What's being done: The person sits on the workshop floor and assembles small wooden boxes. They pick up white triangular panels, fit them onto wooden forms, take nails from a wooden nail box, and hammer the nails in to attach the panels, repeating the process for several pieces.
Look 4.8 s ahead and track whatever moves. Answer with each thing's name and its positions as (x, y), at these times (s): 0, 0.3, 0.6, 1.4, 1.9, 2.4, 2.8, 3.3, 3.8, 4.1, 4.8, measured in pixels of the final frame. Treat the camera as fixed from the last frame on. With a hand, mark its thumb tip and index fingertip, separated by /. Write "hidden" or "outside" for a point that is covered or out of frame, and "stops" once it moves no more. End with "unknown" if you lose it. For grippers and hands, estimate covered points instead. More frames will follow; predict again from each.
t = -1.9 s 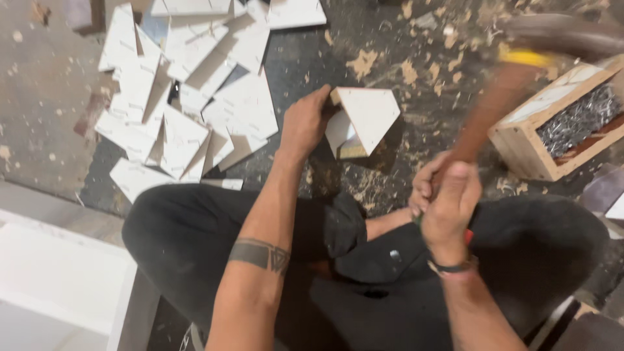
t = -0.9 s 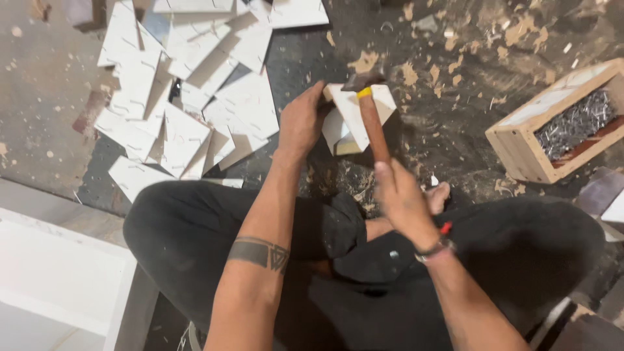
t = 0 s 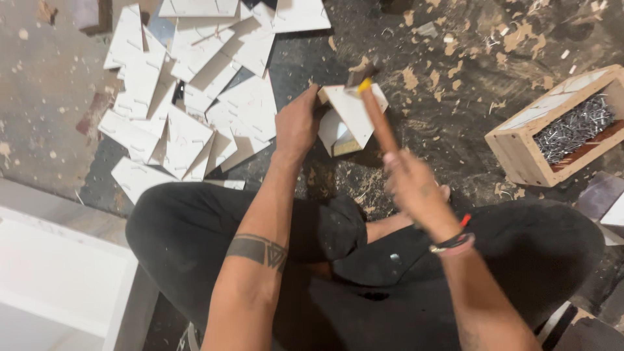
wooden-handled hammer with yellow band: (381, 127) (393, 125) (409, 127) (402, 153) stops
assembled wooden box with white panels: (351, 119) (356, 118) (354, 117) (371, 131) (399, 184) (506, 196) outside outside stops
left hand: (326, 107)/(320, 87) (323, 108)/(318, 86) (326, 109)/(318, 85) (367, 122)/(376, 104) (463, 168)/(476, 164) outside outside (566, 262)/(615, 251) (430, 148)/(457, 109) (324, 84)/(317, 58) (330, 47)/(315, 17)
right hand: (391, 155)/(390, 172) (419, 160)/(407, 161) (410, 153)/(401, 166) (426, 142)/(419, 122) (509, 217)/(533, 164) outside outside outside (404, 152)/(422, 123) (390, 91)/(404, 71) (382, 32)/(379, 23)

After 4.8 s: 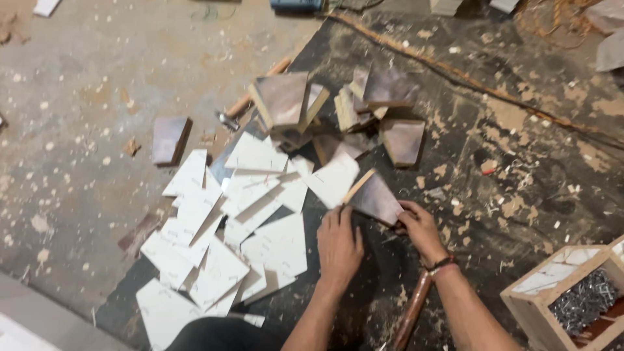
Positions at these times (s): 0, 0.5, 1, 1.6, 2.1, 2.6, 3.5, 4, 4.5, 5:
white trapezoid panel: (332, 179) (322, 212) (384, 203) (415, 255) (398, 257) (391, 258) (385, 259) (381, 250) stops
brown trapezoid wooden block: (375, 198) (363, 251) (374, 248) (380, 262) (421, 318) (408, 311) (394, 297) (393, 286) stops
left hand: (360, 230)/(349, 207) (350, 262)/(351, 245) (346, 268)/(354, 244) (360, 289)/(369, 258) (405, 311)/(399, 289) (394, 299)/(383, 272) (389, 298)/(385, 281) (386, 292)/(380, 273) (384, 289)/(376, 272) (396, 289)/(370, 267)
right hand: (400, 211)/(397, 202) (342, 226)/(340, 188) (409, 219)/(411, 206) (449, 287)/(448, 271) (438, 292)/(437, 275) (429, 296)/(426, 279) (408, 300)/(415, 289) (412, 287)/(414, 273) (411, 287)/(409, 282) (408, 288)/(408, 283)

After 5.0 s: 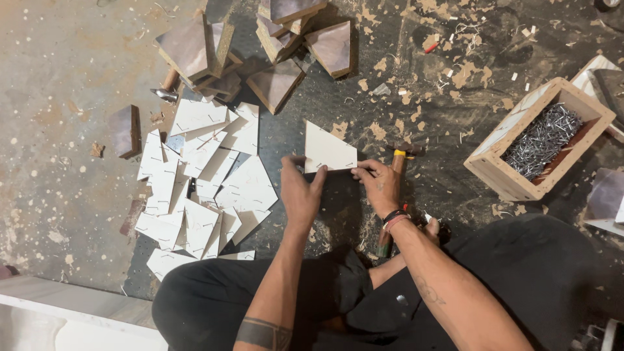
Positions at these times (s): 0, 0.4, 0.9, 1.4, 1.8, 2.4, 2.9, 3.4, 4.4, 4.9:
wooden-handled hammer with yellow band: (397, 171) (397, 171) (394, 191) (395, 203) (390, 205) (378, 209) (371, 205) (404, 190) (377, 209) (371, 209)
white trapezoid panel: (328, 150) (327, 152) (325, 151) (323, 154) (323, 155) (324, 156) (322, 158) (317, 159) (310, 161) (311, 163)
left hand: (325, 166)/(300, 157) (324, 168)/(310, 156) (323, 166)/(315, 159) (322, 167)/(311, 160) (323, 169)/(313, 160) (323, 169)/(313, 163) (324, 174)/(313, 167) (317, 173)/(305, 166) (313, 179)/(283, 157) (310, 187)/(294, 159)
right hand: (354, 170)/(355, 166) (355, 171)/(355, 167) (368, 183)/(388, 163) (377, 224)/(384, 209) (376, 232)/(374, 225) (379, 232)/(369, 236) (372, 228)/(363, 237) (396, 229)/(379, 236) (374, 225)/(367, 237) (369, 229)/(364, 240)

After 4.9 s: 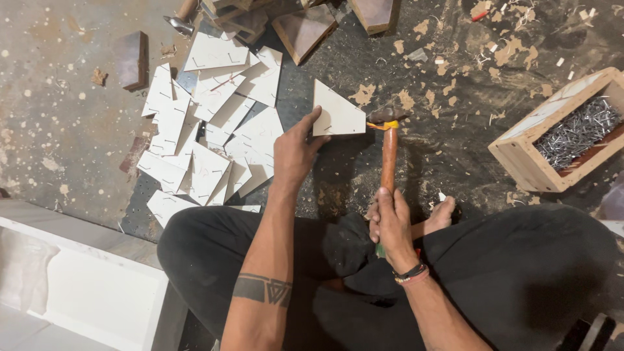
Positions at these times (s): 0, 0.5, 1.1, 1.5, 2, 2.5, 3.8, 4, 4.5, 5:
wooden-handled hammer with yellow band: (388, 171) (371, 175) (375, 176) (471, 172) (394, 169) (376, 173) (364, 171) (386, 160) (429, 164) (429, 164)
white trapezoid panel: (335, 113) (334, 117) (340, 111) (342, 115) (336, 112) (337, 113) (322, 118) (328, 122) (352, 153) (363, 148)
left hand: (330, 138)/(318, 105) (326, 142)/(320, 110) (332, 140)/(328, 113) (332, 143)/(328, 116) (327, 140)/(299, 97) (326, 143)/(299, 99) (326, 150)/(299, 103) (326, 151)/(303, 102) (341, 136)/(343, 123) (331, 84)/(324, 71)
right hand: (384, 189)/(376, 200) (368, 198)/(364, 207) (372, 199)/(365, 208) (424, 204)/(410, 200) (388, 197)/(379, 208) (371, 196)/(364, 203) (361, 199)/(361, 212) (384, 187)/(375, 200) (412, 160)/(425, 146) (393, 147)/(387, 144)

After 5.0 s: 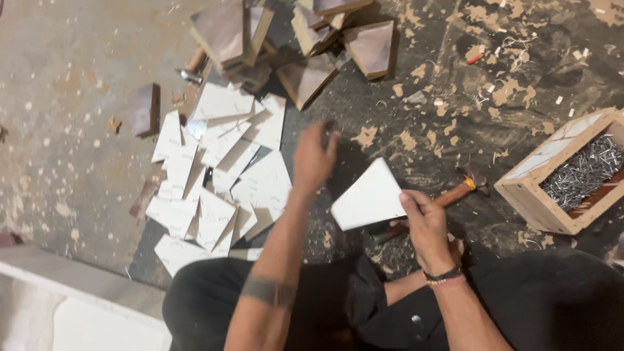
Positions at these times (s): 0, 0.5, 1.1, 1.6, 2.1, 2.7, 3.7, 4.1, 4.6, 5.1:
white trapezoid panel: (371, 198) (404, 159) (414, 169) (436, 171) (426, 174) (428, 173) (408, 176) (401, 180) (409, 175) (397, 179)
brown trapezoid wooden block: (306, 79) (334, 124) (383, 213) (353, 183) (372, 193) (357, 183) (387, 205) (387, 229) (387, 202) (391, 222)
white trapezoid panel: (267, 123) (281, 129) (307, 147) stops
left hand: (336, 136)/(329, 123) (339, 159)/(337, 144) (366, 212)/(377, 177) (358, 198)/(356, 161) (363, 219)/(371, 174) (347, 191)/(345, 179) (360, 205)/(363, 195) (389, 216)/(366, 184) (362, 191)/(365, 179) (369, 222)/(368, 205)
right hand: (402, 198)/(395, 194) (426, 177)/(420, 173) (437, 188)/(431, 183) (462, 191)/(456, 185) (452, 193)/(445, 187) (451, 193)/(445, 187) (435, 195)/(428, 189) (430, 196)/(422, 191) (437, 192)/(430, 188) (424, 192)/(419, 186)

